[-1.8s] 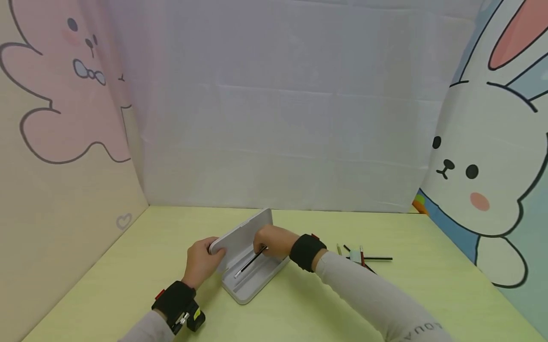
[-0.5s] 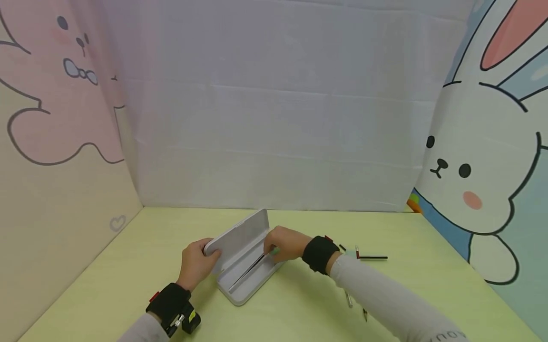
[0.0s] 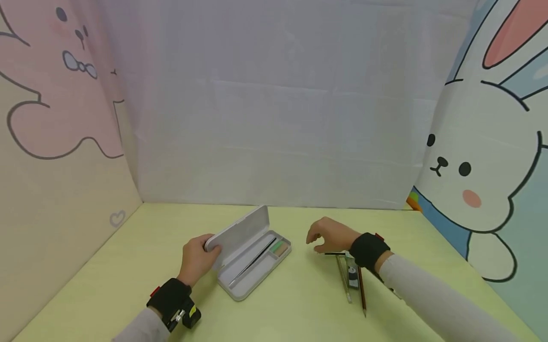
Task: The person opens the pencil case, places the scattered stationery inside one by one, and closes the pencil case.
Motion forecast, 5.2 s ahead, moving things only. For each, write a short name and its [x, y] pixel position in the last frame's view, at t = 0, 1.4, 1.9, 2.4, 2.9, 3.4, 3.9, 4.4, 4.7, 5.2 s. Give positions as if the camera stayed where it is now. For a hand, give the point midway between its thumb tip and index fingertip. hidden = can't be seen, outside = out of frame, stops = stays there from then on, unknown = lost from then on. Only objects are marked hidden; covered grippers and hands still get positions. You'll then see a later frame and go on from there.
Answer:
black pencil with eraser tip: [344, 254] [344, 254] [344, 254] [344, 247] [348, 243] [344, 237] [329, 237] [317, 235] [311, 234] [292, 233]
right hand: [309, 248] [369, 259] [363, 253] [362, 253] [365, 248] [360, 244] [345, 242] [332, 238] [326, 235] [305, 232]

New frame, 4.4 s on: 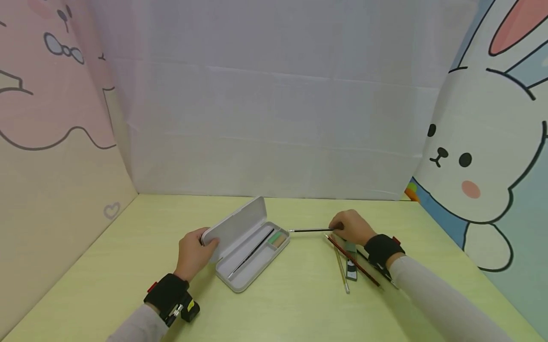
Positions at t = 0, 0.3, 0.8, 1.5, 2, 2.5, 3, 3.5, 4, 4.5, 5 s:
black pencil with eraser tip: [318, 230] [311, 228] [291, 227] [254, 244] [248, 250] stops
red pencil: [354, 261] [354, 261] [354, 261] [354, 261] [354, 261] [354, 261] [354, 261] [354, 261] [354, 261] [345, 272] [341, 273]
right hand: [331, 231] [325, 228] [304, 224] [268, 232] [257, 236] [257, 237] [264, 235] [296, 233] [318, 242] [327, 254] [324, 252]

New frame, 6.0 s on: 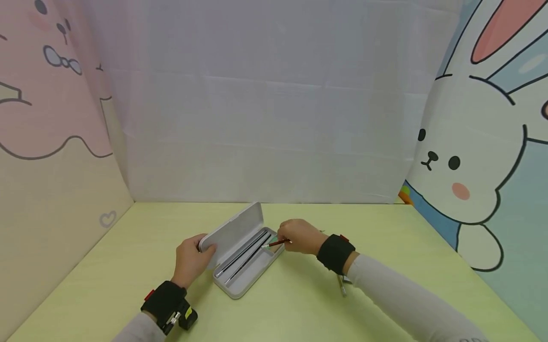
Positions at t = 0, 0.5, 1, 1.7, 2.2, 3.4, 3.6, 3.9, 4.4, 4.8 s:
red pencil: [292, 240] [264, 241] [252, 249] [243, 258] stops
pale green panda lead refill case: [347, 254] [347, 254] [347, 254] [347, 254] [347, 254] [347, 254] [347, 254] [347, 254] [336, 256] [338, 258]
right hand: [282, 244] [261, 245] [247, 253] [238, 262] [237, 262] [300, 242] [320, 242] [338, 247] [346, 262] [350, 264]

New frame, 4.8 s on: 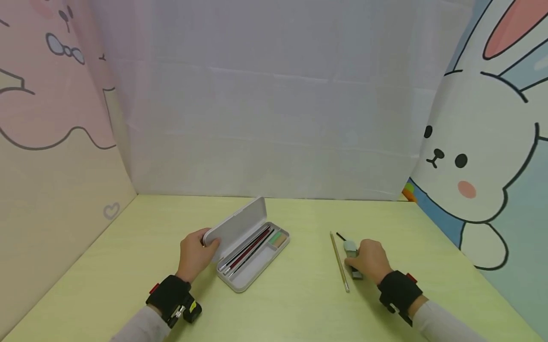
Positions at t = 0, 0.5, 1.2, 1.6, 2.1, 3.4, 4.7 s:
pale green panda lead refill case: [353, 259] [348, 251] [304, 245] [284, 245] [272, 248] [253, 263] [257, 262]
right hand: [353, 261] [343, 252] [306, 249] [286, 248] [274, 247] [254, 259] [270, 251]

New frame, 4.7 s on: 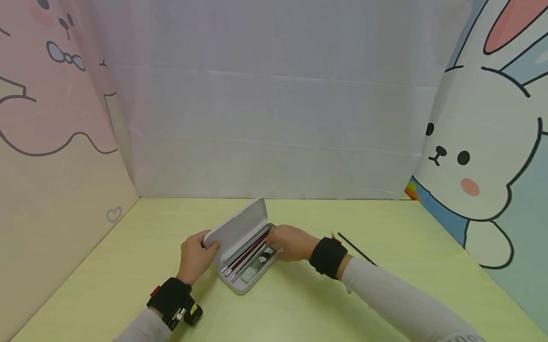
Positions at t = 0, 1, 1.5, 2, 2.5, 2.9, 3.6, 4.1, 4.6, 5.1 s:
black pencil with eraser tip: [368, 259] [368, 259] [369, 259] [359, 248] [318, 234] [287, 238] [254, 247] [252, 249] [250, 251] [247, 255]
right hand: [271, 252] [353, 247] [365, 256] [355, 249] [318, 237] [290, 237] [258, 244] [255, 246] [258, 245] [274, 242]

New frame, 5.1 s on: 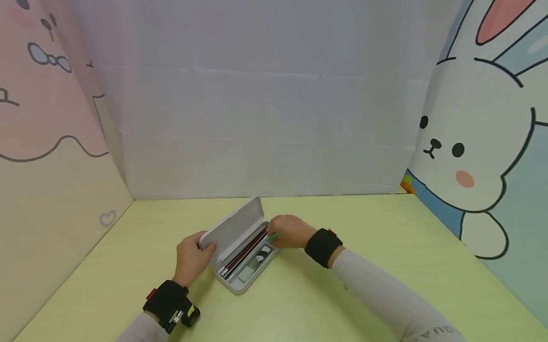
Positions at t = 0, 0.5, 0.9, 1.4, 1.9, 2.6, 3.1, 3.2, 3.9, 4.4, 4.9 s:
yellow pencil: [336, 252] [336, 252] [336, 252] [341, 254] [321, 235] [267, 232] [250, 251] [250, 252] [247, 255] [245, 256] [243, 258]
right hand: [271, 241] [304, 235] [330, 240] [339, 247] [319, 233] [267, 232] [253, 248] [251, 251] [250, 253] [247, 255] [241, 255]

